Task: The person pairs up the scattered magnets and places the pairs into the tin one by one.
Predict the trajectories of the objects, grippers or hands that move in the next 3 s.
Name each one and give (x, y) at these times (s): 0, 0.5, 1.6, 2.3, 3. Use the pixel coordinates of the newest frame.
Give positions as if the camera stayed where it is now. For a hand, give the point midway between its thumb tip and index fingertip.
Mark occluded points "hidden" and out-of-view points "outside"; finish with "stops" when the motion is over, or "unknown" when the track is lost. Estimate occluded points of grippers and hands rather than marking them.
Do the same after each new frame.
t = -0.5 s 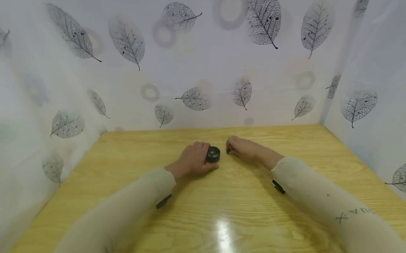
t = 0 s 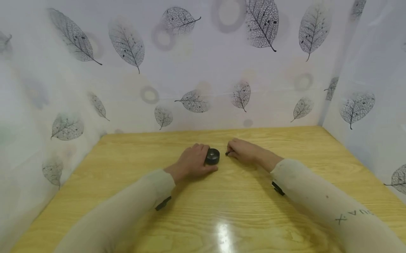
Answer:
small dark magnet pair: (227, 153) (227, 151) (219, 145) hidden hidden
right hand: (229, 154) (229, 152) (221, 146) (213, 153) unknown

